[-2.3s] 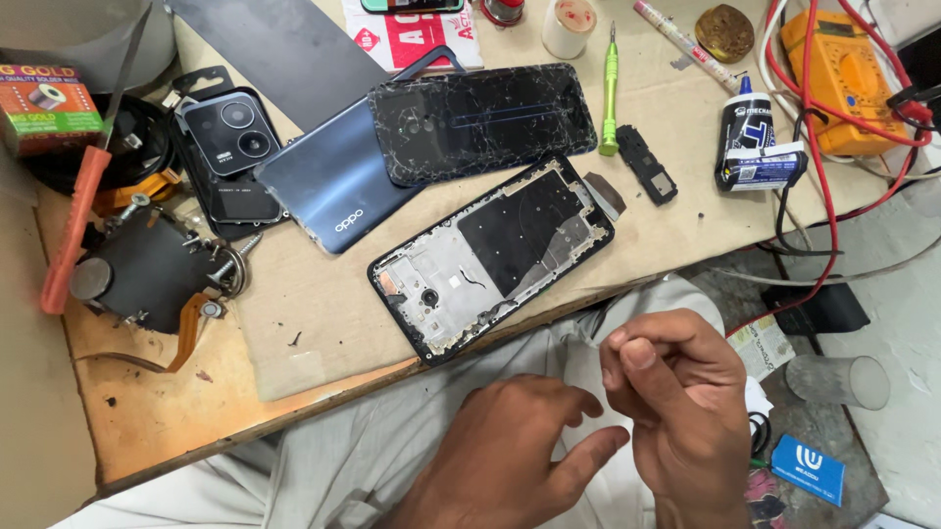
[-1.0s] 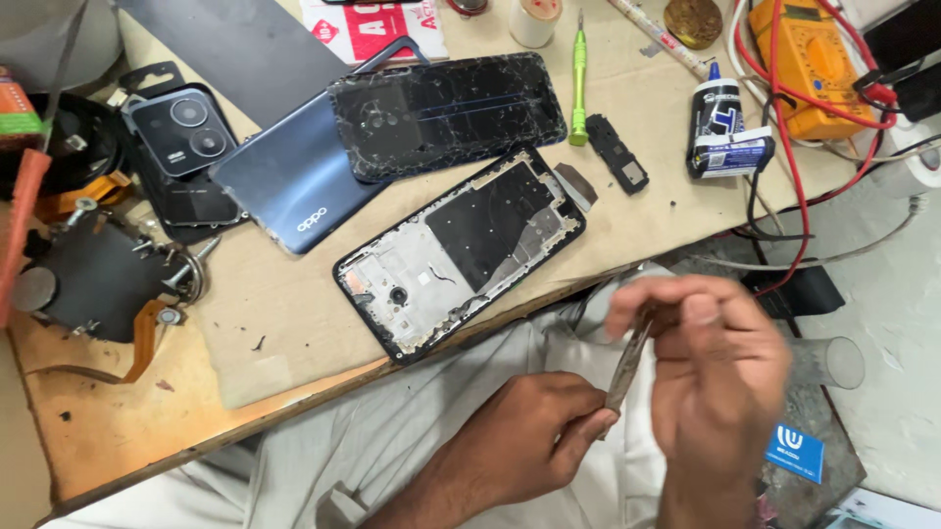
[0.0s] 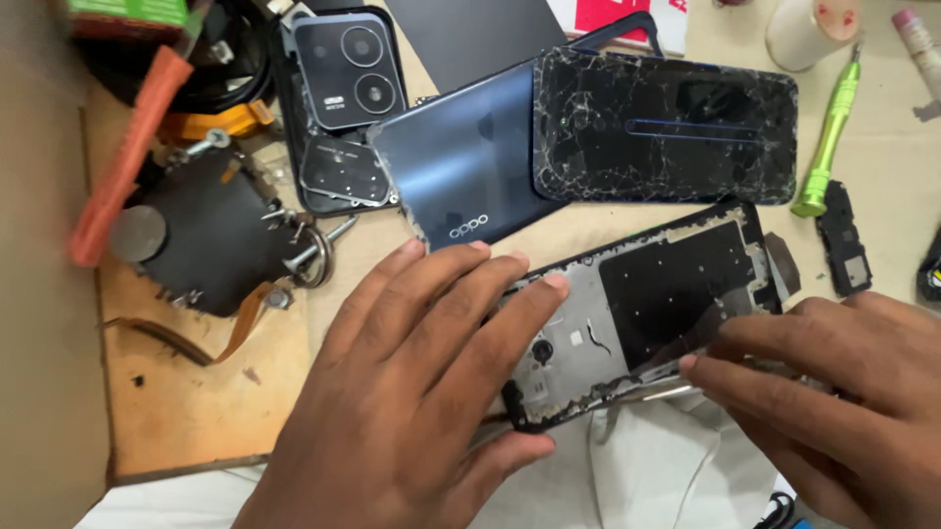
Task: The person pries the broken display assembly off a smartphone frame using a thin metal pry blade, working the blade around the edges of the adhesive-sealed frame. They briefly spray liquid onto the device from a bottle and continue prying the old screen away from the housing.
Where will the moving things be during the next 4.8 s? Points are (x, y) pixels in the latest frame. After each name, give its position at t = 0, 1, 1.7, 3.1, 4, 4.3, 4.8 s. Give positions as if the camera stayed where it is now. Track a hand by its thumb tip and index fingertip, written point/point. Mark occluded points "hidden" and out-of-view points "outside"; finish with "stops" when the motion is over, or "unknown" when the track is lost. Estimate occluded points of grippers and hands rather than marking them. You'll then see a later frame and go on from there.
thin metal pry blade: (669, 392) hidden hidden (667, 402) (649, 408) (683, 404) (666, 394)
left hand: (561, 455)/(551, 286) (570, 461)/(559, 316) (564, 468)/(541, 310) stops
right hand: (727, 418)/(687, 371) (722, 430)/(684, 392) (726, 473)/(659, 414) (744, 435)/(684, 388) (720, 425)/(669, 380) (723, 424)/(696, 372) (729, 434)/(692, 378)

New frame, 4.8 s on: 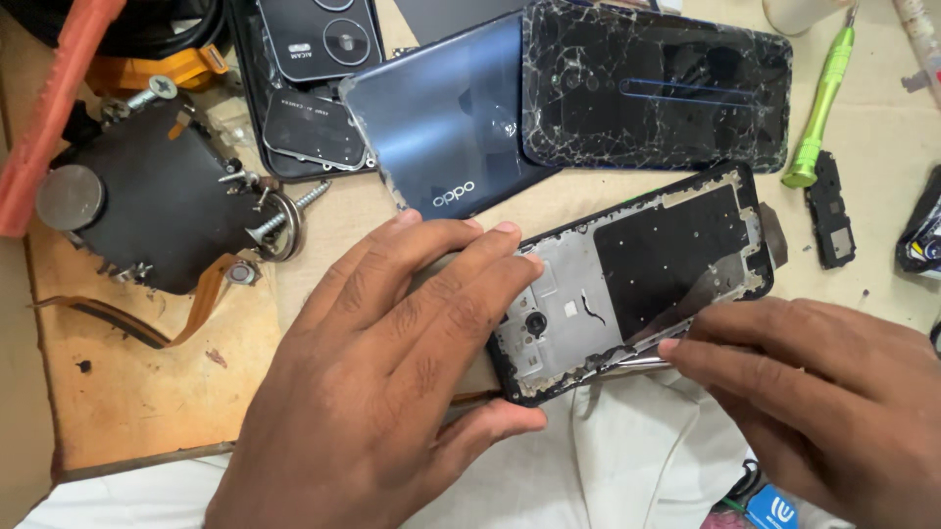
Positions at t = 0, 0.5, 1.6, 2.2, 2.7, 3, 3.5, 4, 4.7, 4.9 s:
thin metal pry blade: (650, 363) (657, 360) (647, 360) (640, 353) (638, 344) (641, 347) (640, 349) (688, 354) (632, 340) (627, 342)
left hand: (543, 438)/(527, 265) (541, 440)/(529, 266) (547, 436)/(527, 264) (546, 433)/(517, 259) (537, 424)/(513, 257) (537, 421)/(517, 255) (539, 421)/(518, 255) (538, 422)/(517, 257) (536, 417)/(516, 257) (533, 414)/(512, 256)
right hand: (711, 399)/(677, 345) (720, 393)/(686, 341) (698, 380)/(664, 336) (665, 375)/(677, 340) (660, 365)/(673, 337) (664, 383)/(678, 348) (668, 377)/(679, 340) (674, 374)/(685, 339) (657, 363)/(658, 329) (648, 363)/(649, 333)

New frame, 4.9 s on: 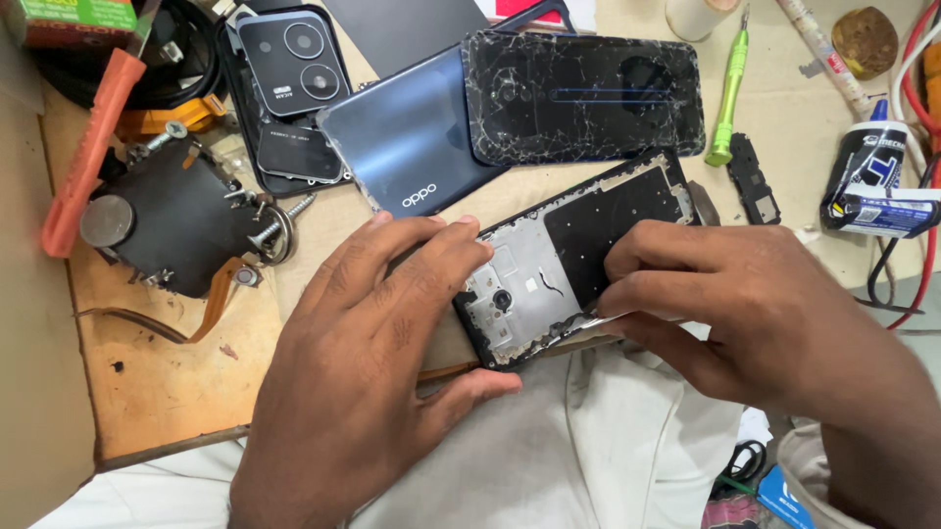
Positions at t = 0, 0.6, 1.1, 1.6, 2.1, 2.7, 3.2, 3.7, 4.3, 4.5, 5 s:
right hand: (618, 339)/(615, 310) (612, 340)/(622, 313) (620, 338)/(621, 307) (621, 350)/(622, 318) (623, 361)/(621, 329) (627, 352)/(627, 312) (627, 346)/(625, 310) (632, 349)/(628, 313) (623, 351)/(626, 317) (629, 357)/(623, 318) (631, 362)/(627, 325)

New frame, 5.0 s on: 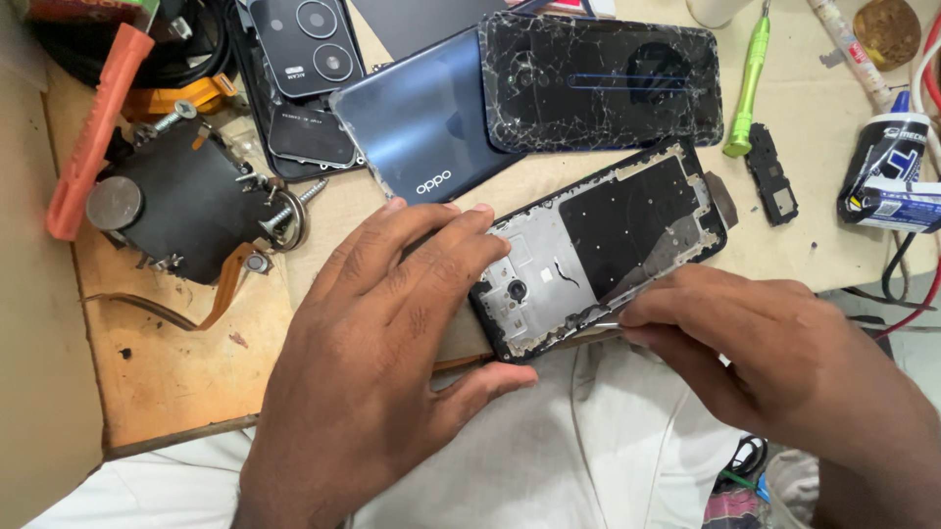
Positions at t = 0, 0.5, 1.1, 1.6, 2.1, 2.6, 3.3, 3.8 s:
thin metal pry blade: (612, 325) (635, 331) (613, 317) (611, 312) (610, 315) (610, 317) (631, 329) (625, 326)
right hand: (641, 354)/(638, 316) (652, 362)/(638, 323) (645, 343)/(640, 310) (647, 344)/(640, 302) (642, 348)/(640, 310) (645, 359)/(626, 314) (629, 353)/(635, 317) (622, 351)/(638, 311)

